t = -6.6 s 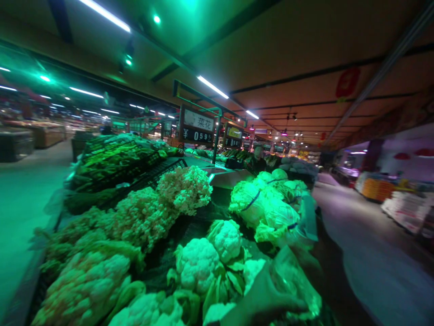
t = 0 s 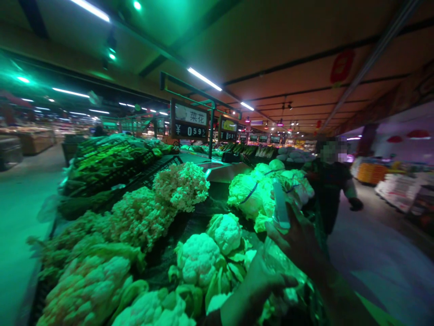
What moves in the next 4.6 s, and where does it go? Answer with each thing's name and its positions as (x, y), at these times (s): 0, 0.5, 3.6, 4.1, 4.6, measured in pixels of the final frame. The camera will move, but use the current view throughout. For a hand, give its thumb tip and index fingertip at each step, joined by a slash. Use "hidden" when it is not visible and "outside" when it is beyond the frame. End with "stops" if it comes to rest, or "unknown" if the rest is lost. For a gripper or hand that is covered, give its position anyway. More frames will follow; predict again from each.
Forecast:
smartphone in a light case: (281, 206) (287, 207) hidden (278, 191) (284, 196)
clear plastic bag of produce: (283, 276) (287, 278) (293, 260) (275, 262) (279, 263)
left hand: (301, 283)/(294, 264) (290, 257)/(293, 256) (311, 293)/(290, 251) (296, 273)/(280, 235) (296, 278)/(282, 238)
right hand: (272, 219)/(270, 203) (273, 220)/(280, 195) unknown

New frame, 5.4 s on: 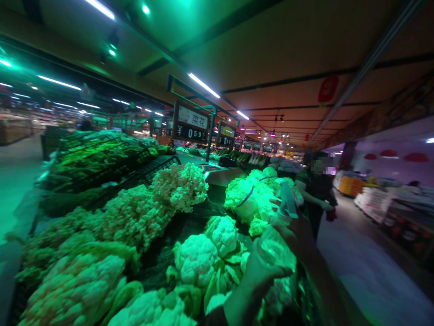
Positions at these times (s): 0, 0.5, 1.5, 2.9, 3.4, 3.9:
smartphone in a light case: (288, 201) (287, 201) (297, 205) stops
left hand: (300, 272)/(276, 235) (304, 289)/(275, 237) unknown
right hand: (272, 216)/(272, 200) (270, 216)/(270, 209) (274, 214)/(278, 205) (277, 220)/(277, 209) (276, 220)/(275, 212) (277, 219)/(274, 213)

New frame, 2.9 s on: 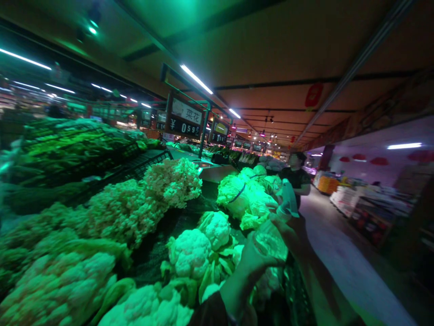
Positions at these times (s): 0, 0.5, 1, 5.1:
left hand: (285, 273)/(286, 266) (276, 236)/(277, 233) (278, 235)/(277, 233) (287, 257)/(274, 229)

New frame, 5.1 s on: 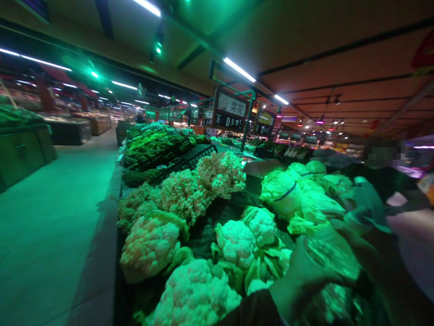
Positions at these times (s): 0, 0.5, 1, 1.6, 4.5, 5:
left hand: (374, 289)/(346, 246) (378, 299)/(347, 247) (379, 293)/(351, 251) (369, 291)/(339, 249) (375, 298)/(350, 244) (367, 287)/(342, 250)

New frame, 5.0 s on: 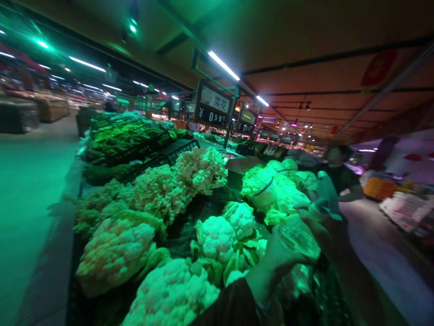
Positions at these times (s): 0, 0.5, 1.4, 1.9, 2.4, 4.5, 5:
smartphone in a light case: hidden (330, 201) (316, 197) (310, 197) (311, 198) (296, 191) (296, 192)
clear plastic bag of produce: (297, 251) (296, 253) (295, 256) (293, 260) (303, 255) hidden (288, 251)

